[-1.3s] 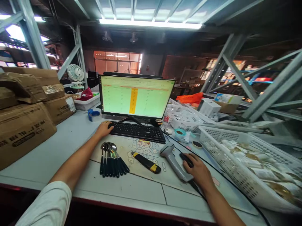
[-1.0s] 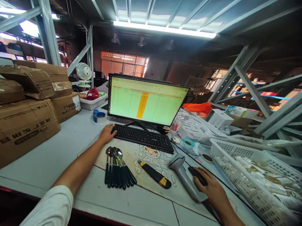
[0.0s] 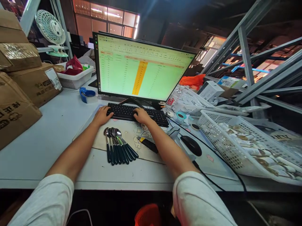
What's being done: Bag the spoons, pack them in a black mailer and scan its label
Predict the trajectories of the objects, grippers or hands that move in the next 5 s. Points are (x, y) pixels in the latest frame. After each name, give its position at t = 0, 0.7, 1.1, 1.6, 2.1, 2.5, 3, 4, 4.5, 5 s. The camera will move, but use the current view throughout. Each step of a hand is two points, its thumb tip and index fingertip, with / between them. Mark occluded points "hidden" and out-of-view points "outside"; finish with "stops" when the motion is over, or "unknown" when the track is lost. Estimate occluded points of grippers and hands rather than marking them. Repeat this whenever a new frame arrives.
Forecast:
left hand: (112, 113)/(110, 108) (112, 112)/(110, 107) (112, 112)/(110, 107) (114, 115)/(112, 107) (115, 115)/(113, 107) (114, 115)/(112, 108) (114, 115)/(112, 108) (114, 114)/(112, 107) (210, 167)/(196, 153) (232, 171)/(205, 147)
right hand: (134, 113)/(132, 111) (138, 110)/(135, 109) (132, 112)/(130, 109) (133, 111)/(130, 110) (189, 128)/(187, 125) (189, 141)/(189, 134) (186, 143)/(184, 136) (187, 142)/(185, 136) (187, 142)/(188, 132) (191, 144)/(189, 134)

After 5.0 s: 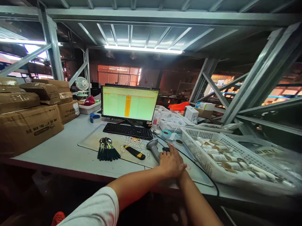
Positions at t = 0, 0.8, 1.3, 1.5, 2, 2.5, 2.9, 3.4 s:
bunch of green-handled spoons: (108, 150) (108, 150) (108, 150) (108, 150) (108, 150) (108, 152) (113, 149) (109, 142)
left hand: (188, 166)/(173, 151) (187, 171)/(174, 160) (126, 190)/(155, 207) unknown
right hand: (166, 152)/(166, 145) (166, 152)/(167, 143) (165, 152)/(166, 143) (163, 152)/(167, 144) (163, 153)/(166, 144) (166, 151)/(168, 144) (166, 151)/(169, 144) (120, 143)/(123, 138)

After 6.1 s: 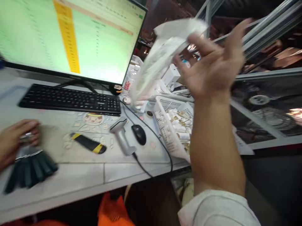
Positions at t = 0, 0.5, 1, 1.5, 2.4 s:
small translucent plastic bag: (159, 58) outside outside outside outside

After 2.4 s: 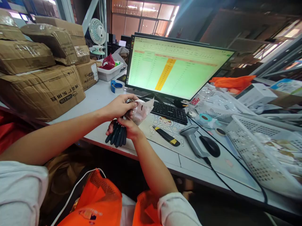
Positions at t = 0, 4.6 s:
small translucent plastic bag: (141, 110) (138, 117)
left hand: (137, 104)/(138, 105) (147, 110)/(141, 110)
right hand: (117, 117)/(111, 121) (136, 108)/(140, 100)

